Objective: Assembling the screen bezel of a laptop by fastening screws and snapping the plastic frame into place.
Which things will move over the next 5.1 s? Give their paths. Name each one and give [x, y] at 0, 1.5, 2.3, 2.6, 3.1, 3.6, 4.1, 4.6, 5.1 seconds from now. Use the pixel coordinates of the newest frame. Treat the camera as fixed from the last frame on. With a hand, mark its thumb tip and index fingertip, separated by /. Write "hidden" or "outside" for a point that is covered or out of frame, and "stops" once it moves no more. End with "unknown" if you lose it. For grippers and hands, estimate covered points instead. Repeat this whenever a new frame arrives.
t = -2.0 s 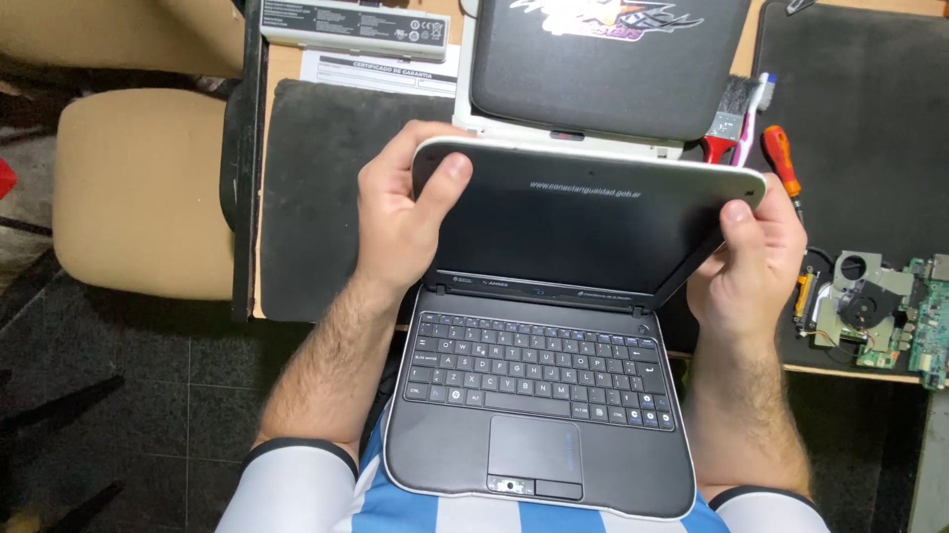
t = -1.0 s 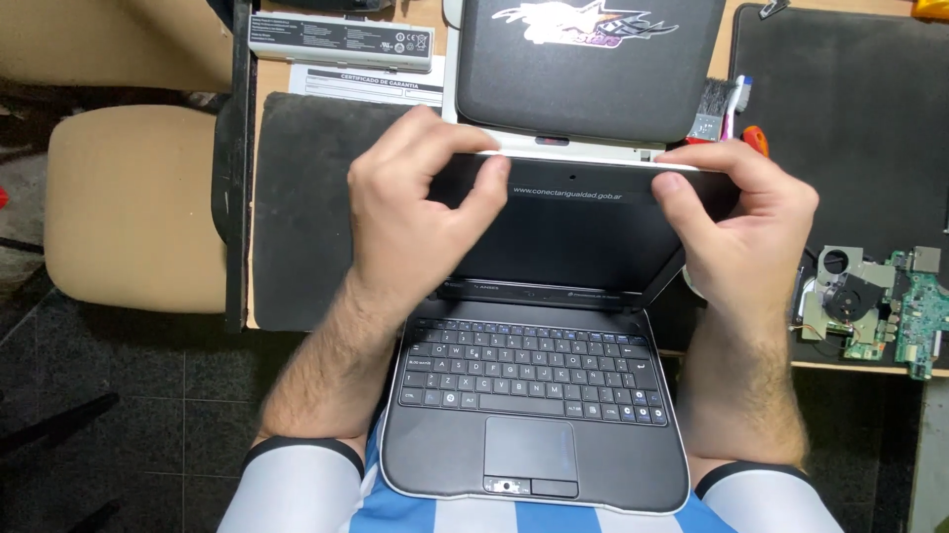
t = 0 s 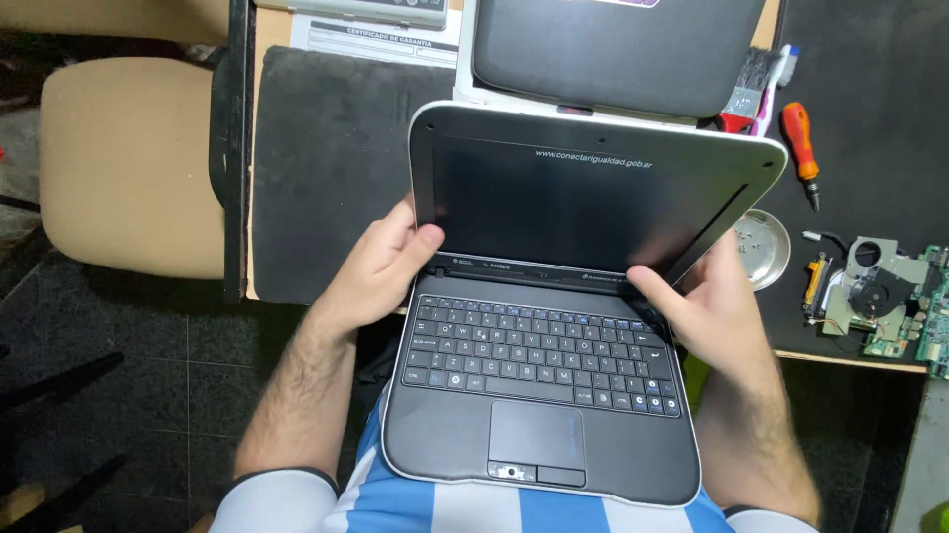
black netbook laptop: [552, 296] [554, 284] [552, 280] [552, 278] [555, 279] [556, 280] [556, 282] [552, 280] [549, 321]
left hand: [433, 223]/[460, 207] [487, 275]/[419, 141] [426, 263]/[444, 208] [418, 253]/[428, 197] [424, 239]/[435, 217] [417, 221]/[436, 194] [427, 176]/[449, 150] [428, 169]/[458, 145] [431, 237]/[415, 181]
right hand: [642, 265]/[675, 208] [600, 292]/[730, 158] [653, 286]/[739, 180] [662, 287]/[707, 204] [683, 264]/[672, 229] [694, 251]/[687, 219] [702, 222]/[694, 185] [692, 214]/[702, 162] [659, 283]/[699, 213]

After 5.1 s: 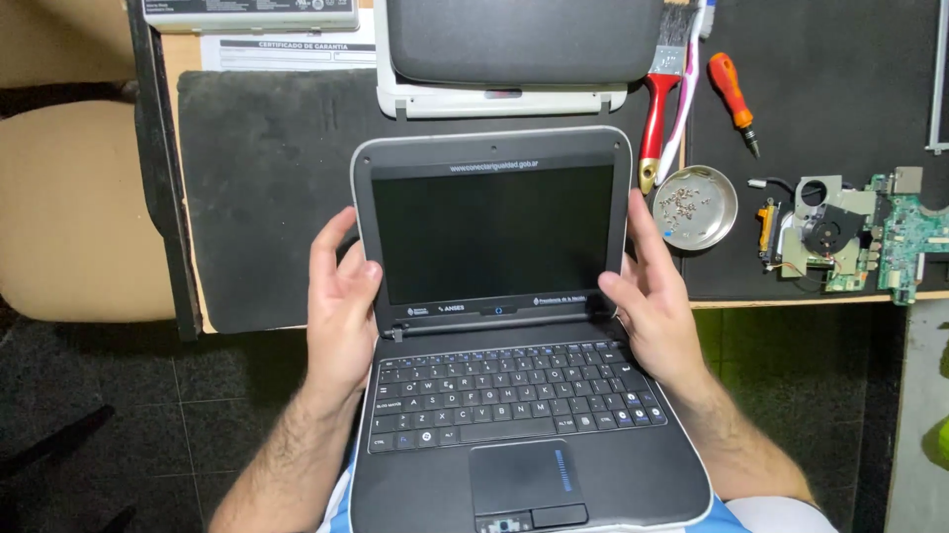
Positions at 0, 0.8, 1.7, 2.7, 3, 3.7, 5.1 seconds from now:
black netbook laptop: [507, 332] [499, 324] [494, 323] [496, 313] stops
red and orange screwdriver: [733, 101] [733, 101] [733, 101] [770, 223] [751, 208] [746, 206] [653, 160]
left hand: [376, 266]/[353, 213] [394, 346]/[381, 213] [508, 275]/[521, 188] [584, 212]/[599, 158] [584, 210]/[591, 159] [587, 232]/[588, 163] [582, 200]/[577, 166]
right hand: [608, 276]/[633, 203] [574, 326]/[556, 233] [688, 153]/[684, 124] [737, 202]/[802, 192] [725, 188]/[782, 174] [718, 187]/[775, 171] [641, 144]/[709, 107]

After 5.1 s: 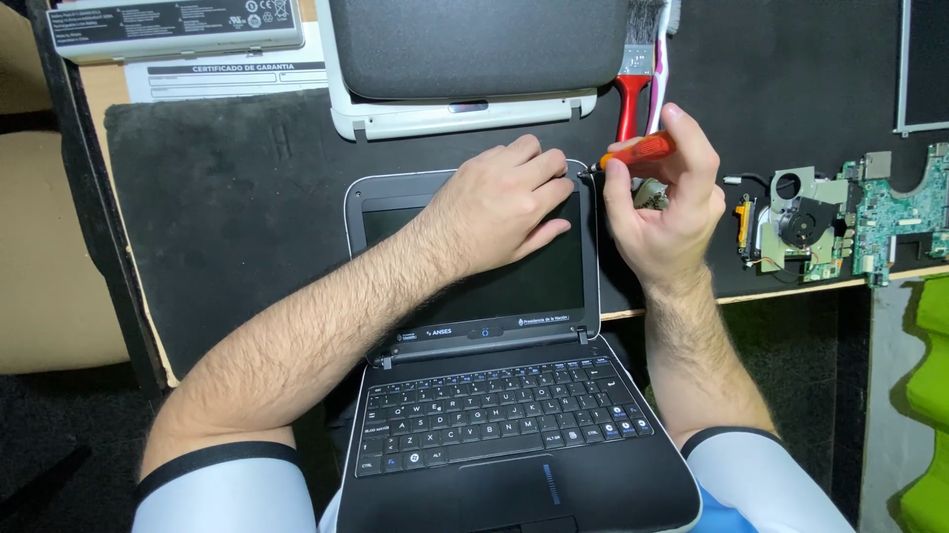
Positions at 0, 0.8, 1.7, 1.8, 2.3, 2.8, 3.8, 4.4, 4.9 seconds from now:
red and orange screwdriver: [630, 154] [630, 153] [617, 157] [616, 153] [619, 156] [622, 155] [619, 158] [609, 150] [620, 156]
right hand: [614, 158]/[672, 107] [619, 155]/[674, 105] [602, 160]/[622, 121] [600, 159]/[627, 112] [598, 161]/[642, 130] [602, 157]/[645, 123] [595, 158]/[643, 132] [595, 155]/[626, 122] [598, 155]/[643, 132]

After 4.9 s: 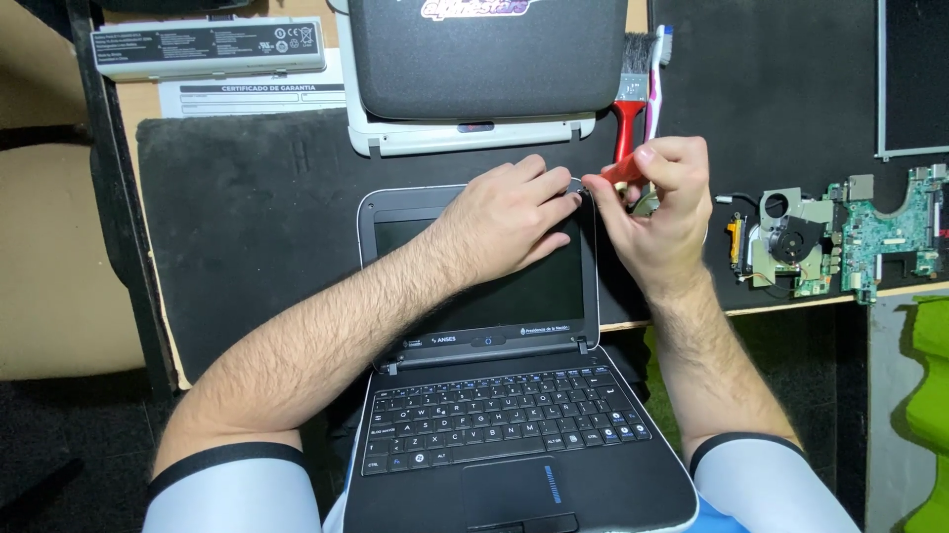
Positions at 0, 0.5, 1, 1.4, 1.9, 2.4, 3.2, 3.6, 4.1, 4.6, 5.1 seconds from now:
red and orange screwdriver: [620, 172] [610, 170] [611, 175] [611, 169] [610, 175] [613, 171] [602, 174] [610, 172] [619, 171] [617, 171] [755, 174]
right hand: [599, 172]/[640, 150] [597, 171]/[627, 147] [589, 173]/[632, 153] [599, 173]/[627, 147] [595, 172]/[626, 156] [595, 175]/[630, 148] [591, 175]/[613, 159] [592, 174]/[624, 159] [602, 170]/[643, 153] [599, 172]/[633, 155] [744, 167]/[830, 144]

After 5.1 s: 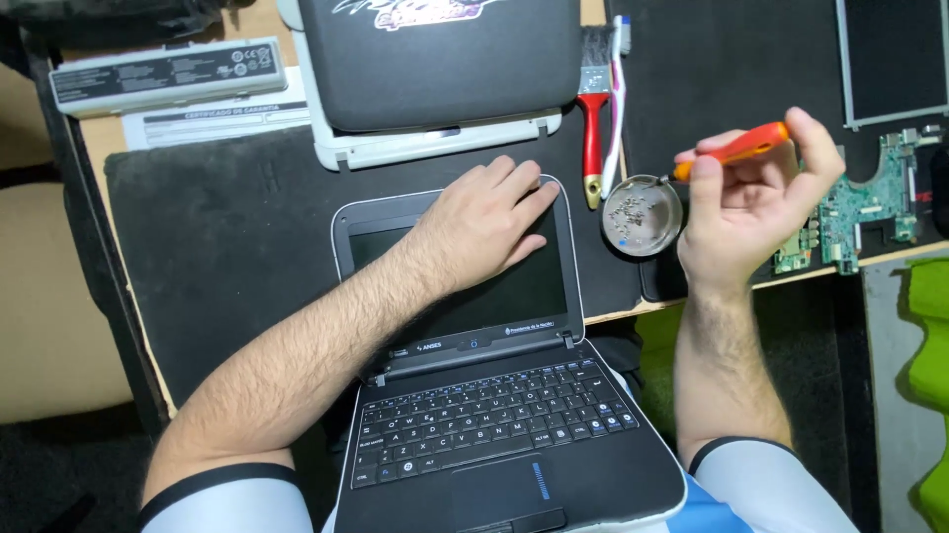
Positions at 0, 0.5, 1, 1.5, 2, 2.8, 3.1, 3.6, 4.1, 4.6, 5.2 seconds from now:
red and orange screwdriver: [722, 154] [717, 179] [717, 197] [716, 195] [734, 174] [351, 149] [348, 151] [349, 152] [347, 152] [351, 149] [342, 158]
tiny metal screw: hidden hidden hidden hidden [669, 199] [346, 224] [341, 224] [341, 221] [343, 216] [342, 219] hidden
left hand: [536, 240]/[547, 189] [538, 238]/[543, 194] [412, 202]/[417, 184] [336, 223]/[343, 211] [332, 224]/[347, 212] [332, 232]/[349, 218] [333, 232]/[347, 218] [330, 229]/[347, 219] [339, 219]/[344, 220] [338, 219]/[338, 222] [331, 220]/[340, 220]
right hand: [711, 148]/[791, 118] [705, 182]/[764, 160] [704, 195]/[766, 177] [713, 193]/[774, 173] [729, 170]/[792, 145] [347, 162]/[345, 87] [344, 168]/[339, 99] [344, 168]/[337, 99] [347, 173]/[336, 104] [348, 164]/[344, 99] [340, 183]/[329, 117]

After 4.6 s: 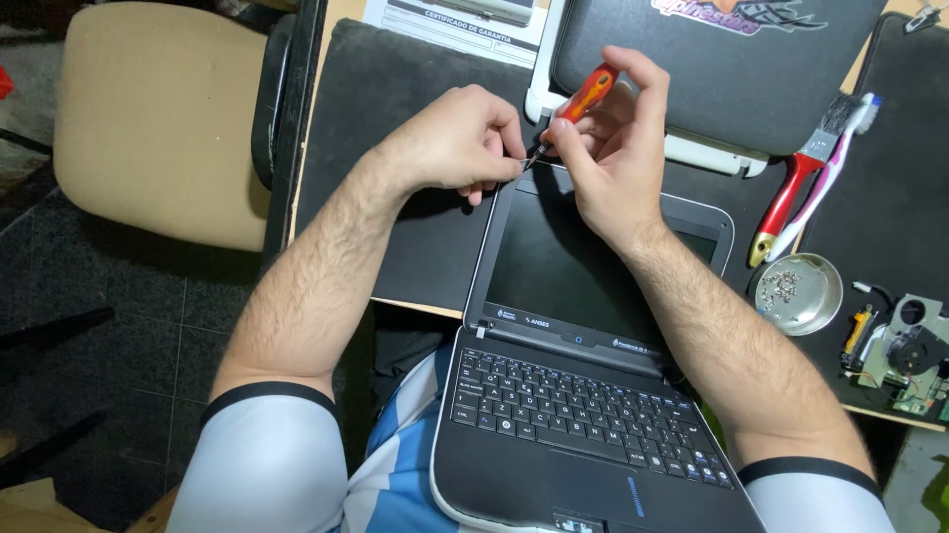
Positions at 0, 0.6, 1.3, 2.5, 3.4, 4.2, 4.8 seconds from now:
red and orange screwdriver: [575, 110] [563, 114] [535, 148] [527, 150] [523, 152] [529, 156] [522, 149]
right hand: [558, 122]/[605, 60] [540, 136]/[583, 71] [533, 158]/[546, 130] [548, 151]/[536, 128] [528, 154]/[529, 134] [523, 154]/[540, 141] [528, 153]/[525, 130]

